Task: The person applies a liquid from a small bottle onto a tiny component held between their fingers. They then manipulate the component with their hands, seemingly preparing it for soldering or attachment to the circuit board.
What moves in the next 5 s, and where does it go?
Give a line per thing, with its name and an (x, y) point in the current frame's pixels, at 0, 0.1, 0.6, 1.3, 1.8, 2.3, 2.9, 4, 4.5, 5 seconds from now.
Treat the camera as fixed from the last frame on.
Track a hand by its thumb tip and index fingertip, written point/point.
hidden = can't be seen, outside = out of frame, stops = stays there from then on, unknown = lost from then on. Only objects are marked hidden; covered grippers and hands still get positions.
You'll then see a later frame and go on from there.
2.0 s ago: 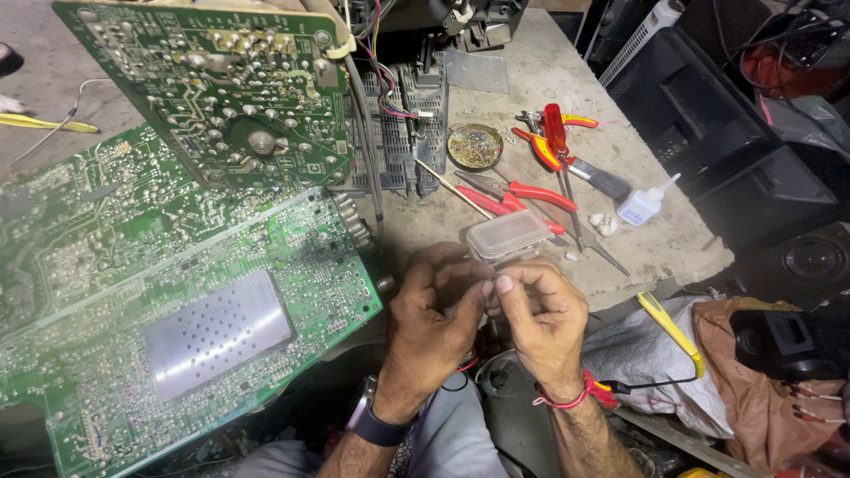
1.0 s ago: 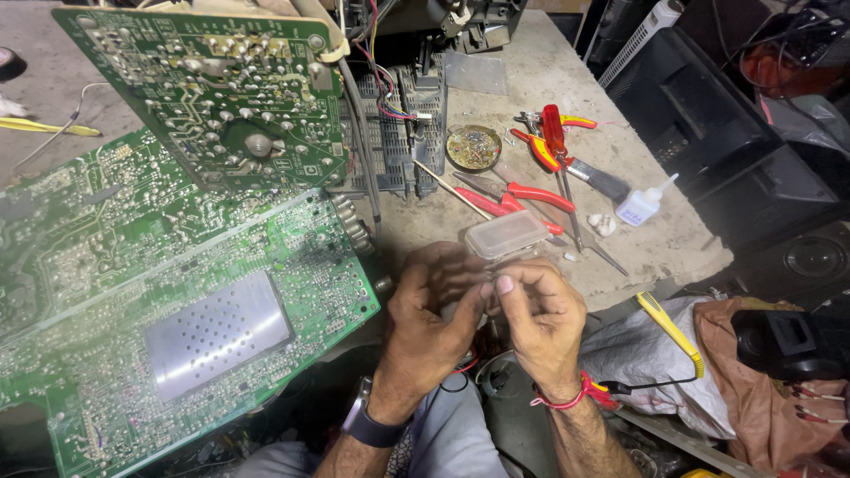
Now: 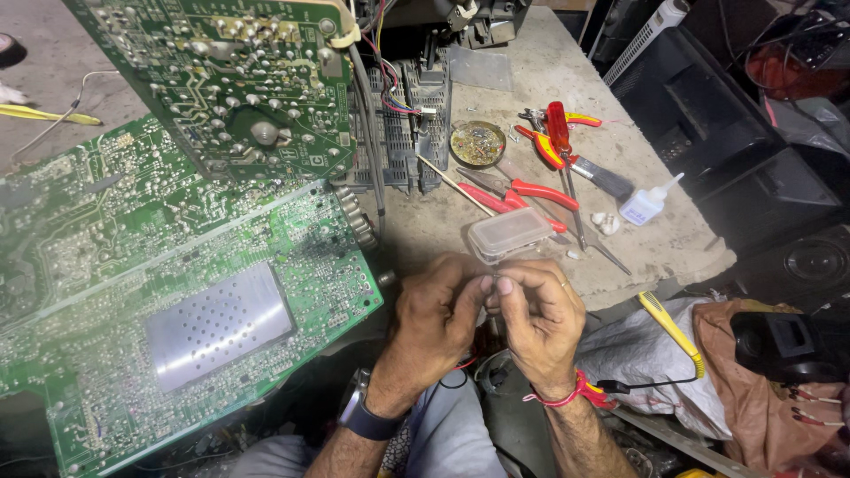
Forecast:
left hand: (484, 280)/(484, 276) (484, 278)/(483, 277) (482, 281)/(482, 280) (484, 285)/(484, 278) (485, 286)/(486, 277) (485, 290)/(486, 276) (486, 288)/(491, 276) (479, 291)/(491, 272) (477, 299)/(491, 273) (476, 299)/(490, 273)

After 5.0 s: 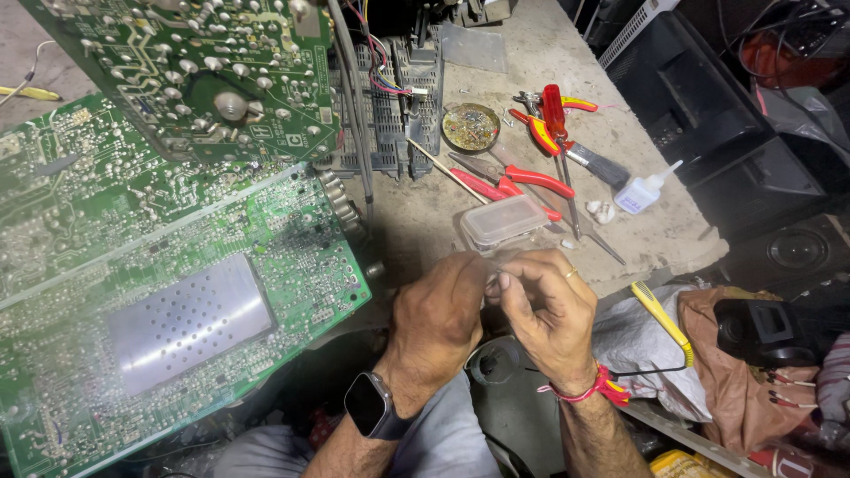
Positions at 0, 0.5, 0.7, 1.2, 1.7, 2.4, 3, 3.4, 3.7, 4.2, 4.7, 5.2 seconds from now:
tiny electronic component: (497, 271) (499, 271) (498, 270) (506, 272) (514, 273) (505, 275) stops
left hand: (470, 291)/(485, 264) (472, 287)/(487, 266) (476, 286)/(486, 265) (487, 288)/(490, 270) (490, 290)/(497, 269) (483, 286)/(493, 264) (483, 285)/(489, 268) (482, 284)/(492, 264) (483, 284)/(498, 255) (484, 284)/(495, 259) (481, 284)/(503, 244) (483, 284)/(493, 261)
right hand: (505, 276)/(505, 267) (506, 276)/(505, 268) (507, 276)/(505, 268) (514, 273)/(514, 270) (522, 273)/(522, 269) (514, 274)/(515, 272) stops

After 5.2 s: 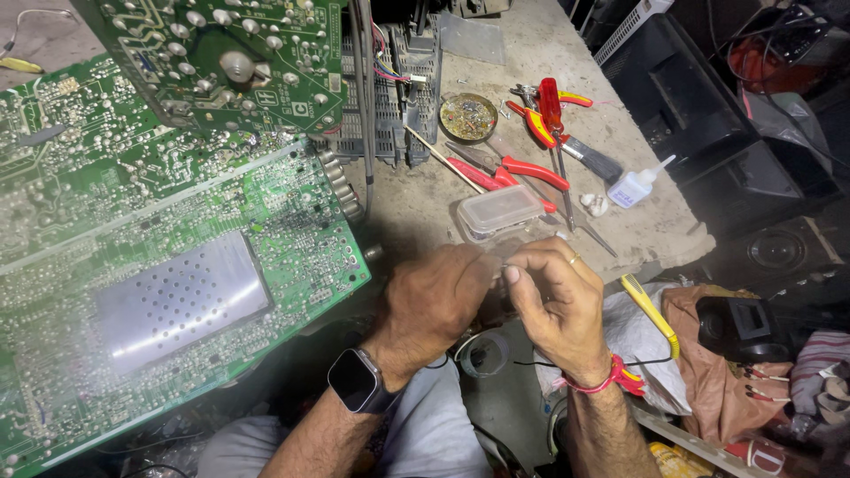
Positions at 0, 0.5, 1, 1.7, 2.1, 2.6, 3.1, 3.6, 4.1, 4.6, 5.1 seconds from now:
tiny electronic component: (503, 267) (504, 266) (502, 264) (514, 252) (510, 253) (503, 257) (509, 262) (505, 262) (513, 249) (509, 251) (499, 255)
left hand: (483, 277)/(495, 253) (477, 278)/(487, 259) (477, 274)/(492, 251) (479, 269)/(487, 247) (480, 267)/(479, 246) (481, 262)/(479, 247) (482, 265)/(481, 254) (484, 269)/(484, 255) (485, 276)/(486, 264) (479, 268)/(476, 256) (483, 282)/(485, 262)
right hand: (512, 270)/(514, 265) (512, 270)/(513, 265) (508, 268)/(508, 264) (524, 257)/(514, 255) (527, 256)/(515, 259) (517, 264)/(507, 259) (518, 270)/(520, 260) (520, 266)/(515, 253) (530, 258)/(517, 254) (529, 257)/(506, 257) (512, 266)/(497, 260)

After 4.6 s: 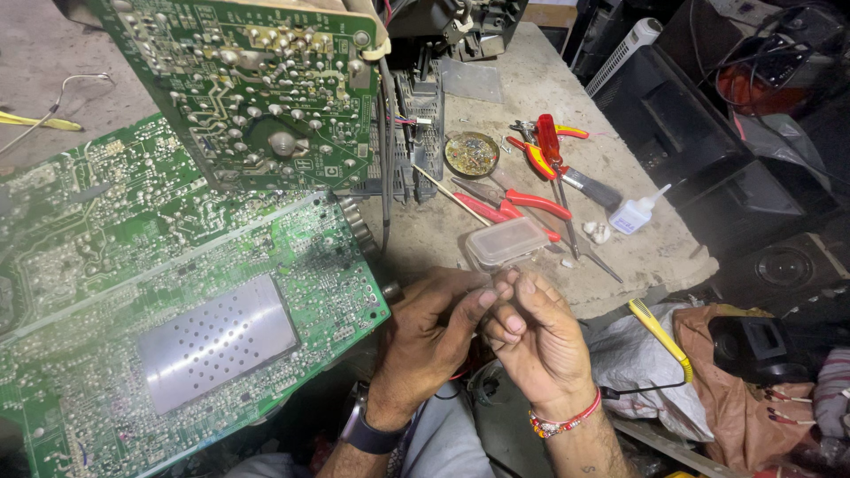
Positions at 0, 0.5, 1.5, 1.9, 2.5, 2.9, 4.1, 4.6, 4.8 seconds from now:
tiny electronic component: (515, 275) (506, 279) (497, 267) (542, 266) hidden hidden (483, 270) (494, 264) (491, 267)
small clear plastic box: (507, 244) (507, 244) (507, 244) (507, 244) (508, 221) stops
left hand: (487, 294)/(484, 282) (491, 307)/(493, 288) (477, 264)/(484, 252) (466, 290)/(475, 263) (431, 321)/(422, 287) (428, 317)/(423, 294) (476, 282)/(476, 276) (478, 284)/(470, 278) (480, 282)/(466, 282)
right hand: (535, 281)/(513, 281) (519, 289)/(505, 284) (516, 274)/(495, 256) (550, 271)/(540, 259) (502, 250)/(515, 223) (461, 287)/(456, 272) (491, 268)/(494, 259) (504, 268)/(495, 257) (504, 268)/(497, 264)

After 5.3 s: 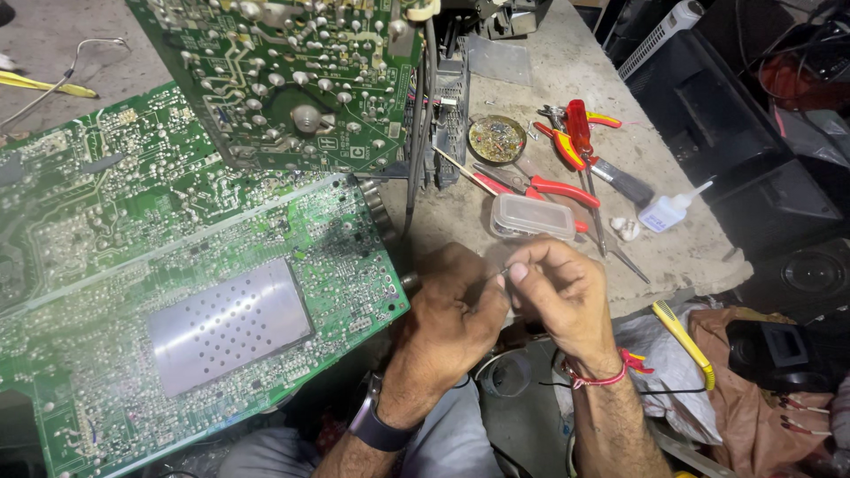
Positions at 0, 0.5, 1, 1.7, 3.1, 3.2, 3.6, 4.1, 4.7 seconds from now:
left hand: (498, 280)/(486, 280) (494, 289)/(482, 294) (492, 293)/(486, 295) (488, 294)/(485, 300) (495, 298)/(492, 281) stops

